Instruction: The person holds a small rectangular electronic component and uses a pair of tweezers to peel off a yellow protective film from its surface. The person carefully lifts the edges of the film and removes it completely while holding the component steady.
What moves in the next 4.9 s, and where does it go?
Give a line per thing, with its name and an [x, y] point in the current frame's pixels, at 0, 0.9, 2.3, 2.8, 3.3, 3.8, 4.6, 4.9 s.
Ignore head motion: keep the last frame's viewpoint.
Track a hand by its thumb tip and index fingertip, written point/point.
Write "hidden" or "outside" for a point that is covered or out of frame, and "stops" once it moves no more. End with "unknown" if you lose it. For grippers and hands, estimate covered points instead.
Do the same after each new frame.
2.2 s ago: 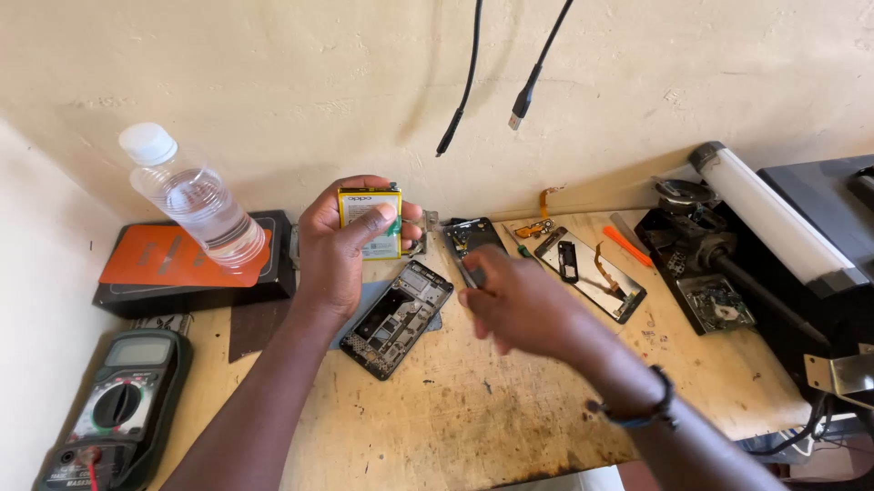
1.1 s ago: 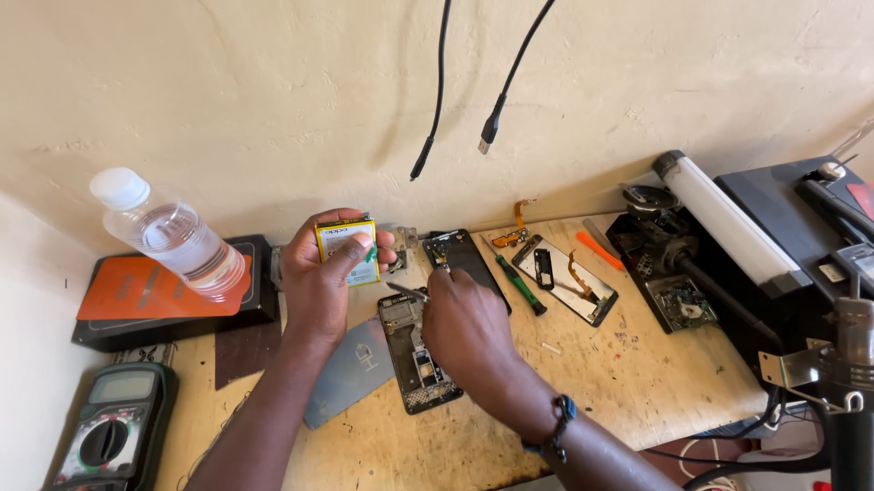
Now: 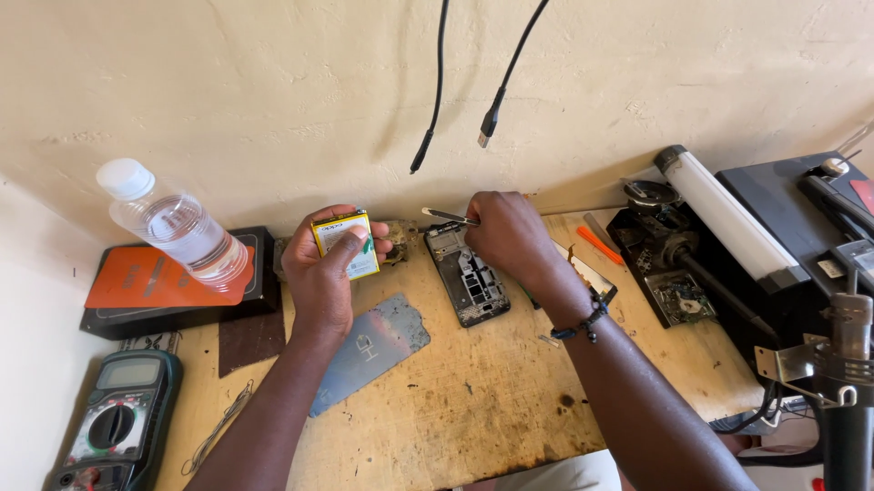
yellow-edged phone battery: [345, 247] [347, 245] [350, 247] [351, 248] [365, 255] [369, 250] [383, 253] [382, 259]
metal tweezers: [452, 217] [464, 264] [431, 293] [469, 308] [501, 321] stops
opened phone chassis: [467, 274] [479, 269] [538, 276] stops
left hand: [364, 229]/[352, 206] [364, 229]/[352, 205] [369, 230]/[358, 205] [371, 232]/[358, 207] [368, 227]/[374, 214] [357, 234]/[368, 214] [380, 235]/[390, 219] [381, 235]/[390, 228]
right hand: [474, 229]/[475, 234] [446, 279]/[483, 261] [423, 299]/[437, 280] [482, 296]/[484, 296] [384, 236]/[381, 220] [377, 265]/[401, 228] [406, 233]/[406, 228] [412, 233]/[406, 237]

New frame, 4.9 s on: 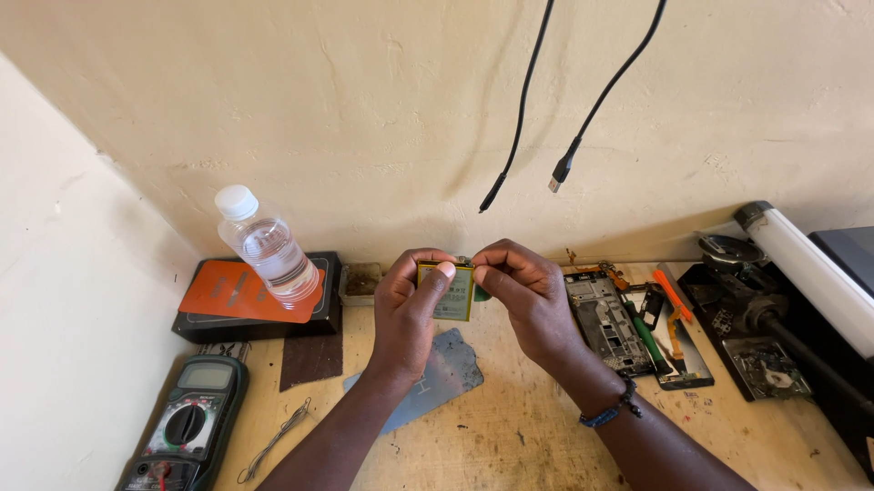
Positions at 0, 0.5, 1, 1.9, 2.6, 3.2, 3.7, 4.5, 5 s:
left hand: [447, 268]/[455, 262] [448, 274]/[459, 271] [434, 274]/[451, 248] [454, 290]/[463, 244] [461, 290]/[467, 264] [457, 278]/[465, 263] [458, 277]/[471, 264] [457, 282]/[462, 268] [447, 272]/[453, 260]
right hand: [477, 269]/[471, 273] [478, 267]/[472, 270] [465, 273]/[459, 266] [486, 275]/[476, 280] [487, 281]/[475, 286] [479, 293]/[471, 287] [473, 290]/[471, 290] [472, 283]/[464, 284] [464, 292]/[463, 284]

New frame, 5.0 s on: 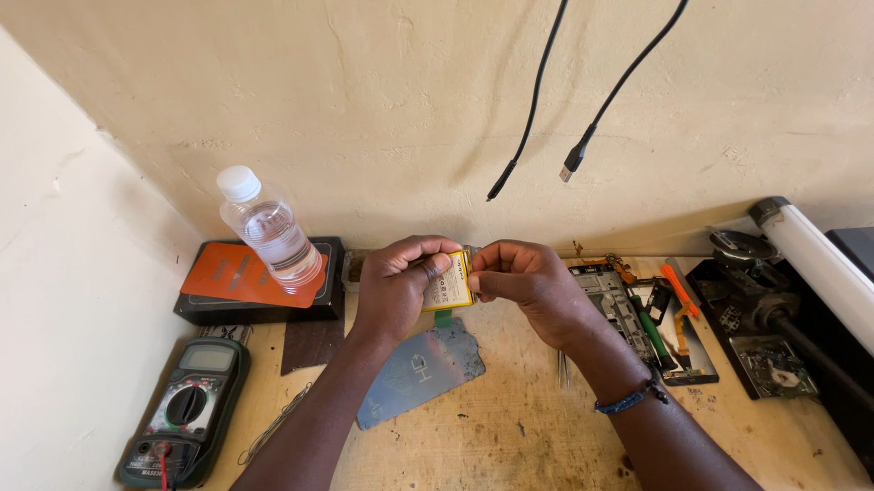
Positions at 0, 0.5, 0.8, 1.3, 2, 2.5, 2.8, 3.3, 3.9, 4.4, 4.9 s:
yellow-edged phone battery: [444, 281] [447, 285] [444, 281] [450, 282] [447, 261] [449, 261] [442, 260] [438, 265] [453, 277] stops
metal tweezers: [561, 361] [561, 361] [561, 361] [561, 361] [561, 361] [522, 285] [528, 245] [516, 215] [501, 233] stops
left hand: [452, 260]/[459, 247] [461, 264]/[464, 251] [453, 259]/[458, 248] [467, 259]/[471, 248] [440, 233]/[444, 218] [431, 228]/[441, 228] [444, 236]/[443, 223] [438, 246]/[444, 229] [455, 258]/[463, 241] stops
right hand: [469, 280]/[469, 273] [476, 279]/[474, 277] [474, 277]/[472, 272] [474, 275]/[472, 271] [557, 304]/[567, 304] [523, 260]/[511, 255] [549, 218]/[535, 215] [521, 215]/[534, 208] [487, 242]/[508, 232] [489, 242]/[502, 233] [488, 246]/[501, 237]

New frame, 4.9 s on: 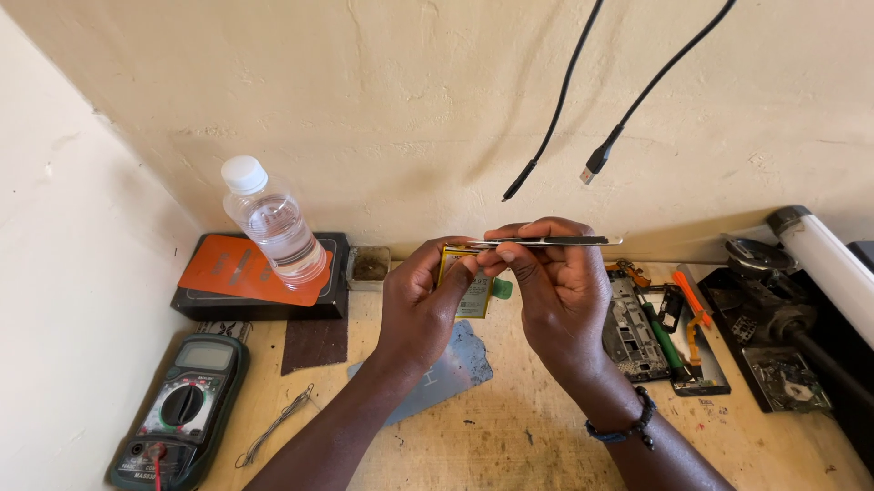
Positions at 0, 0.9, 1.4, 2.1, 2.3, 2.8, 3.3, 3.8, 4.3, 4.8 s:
metal tweezers: [544, 241] [553, 255] [545, 292] [559, 281] [558, 281] [574, 252] [572, 266] [560, 265] [578, 257] [593, 268]
left hand: [468, 261]/[478, 244] [462, 249]/[482, 263] [455, 250]/[472, 271] [450, 248]/[466, 263] [454, 251]/[468, 265] [479, 266]/[485, 286] [460, 250]/[473, 272] [464, 255]/[472, 278] [476, 263]/[484, 287] [465, 254]/[487, 264]
right hand: [509, 247]/[523, 238] [491, 261]/[526, 247] [489, 272]/[511, 272] [494, 268]/[516, 263] [492, 266]/[514, 261] [517, 265]/[536, 257] [507, 264]/[528, 259] [503, 259]/[521, 256] [508, 270]/[527, 261] [510, 264]/[528, 257]

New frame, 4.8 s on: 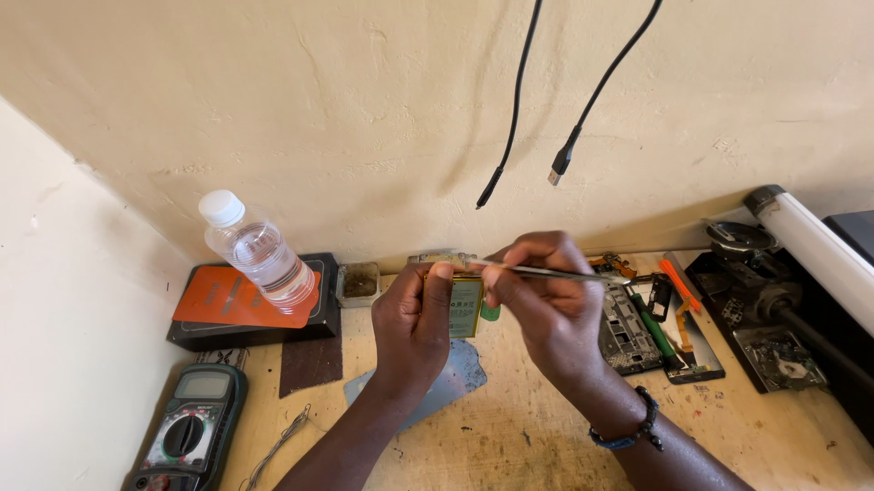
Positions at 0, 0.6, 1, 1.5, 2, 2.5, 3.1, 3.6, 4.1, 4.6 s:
yellow-edged phone battery: [457, 303] [454, 290] [452, 280] [454, 277] [453, 283] [450, 282] [460, 277] [446, 281] [452, 289] [441, 282]
metal tweezers: [549, 273] [560, 265] [533, 270] [533, 281] [521, 290] [516, 290] [529, 284] [529, 289] [558, 255] [548, 251]
left hand: [440, 266]/[463, 274] [432, 257]/[461, 254] [436, 256]/[451, 249] [461, 266]/[462, 257] [441, 269]/[449, 268] [437, 270]/[444, 264] [446, 255]/[432, 242] [395, 235]/[462, 237] [462, 279]/[475, 247] [451, 273]/[461, 238]
right hand: [484, 272]/[500, 265] [507, 252]/[518, 246] [473, 260]/[478, 234] [477, 273]/[491, 253] [464, 283]/[476, 271] [463, 281]/[474, 274] [466, 269]/[480, 255] [481, 261]/[479, 254] [496, 247]/[508, 236] [487, 256]/[510, 220]

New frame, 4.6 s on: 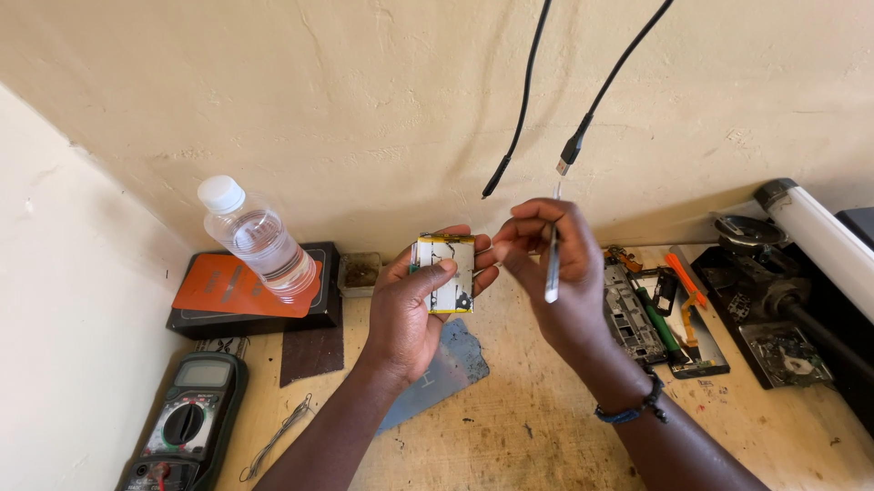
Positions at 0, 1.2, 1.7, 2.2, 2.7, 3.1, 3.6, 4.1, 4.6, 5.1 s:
yellow-edged phone battery: [444, 274] [447, 277] [463, 289] [453, 284] [461, 291] [454, 284] [447, 278] [447, 280] [459, 287] [459, 285]
metal tweezers: [554, 243] [508, 263] [502, 264] [502, 257] [497, 267] [497, 263] [545, 251] [535, 250] [529, 253] [523, 256]
left hand: [454, 265]/[465, 229] [451, 262]/[460, 238] [466, 278]/[480, 258] [457, 268]/[473, 241] [468, 276]/[480, 262] [458, 268]/[472, 248] [447, 254]/[463, 232] [451, 257]/[461, 231] [462, 261]/[464, 242] [466, 268]/[465, 246]
right hand: [492, 248]/[516, 211] [472, 256]/[477, 245] [485, 263]/[482, 250] [477, 259]/[483, 232] [484, 267]/[478, 254] [469, 259]/[464, 243] [492, 243]/[500, 236] [474, 250]/[491, 237] [484, 256]/[510, 233] [485, 256]/[505, 243]

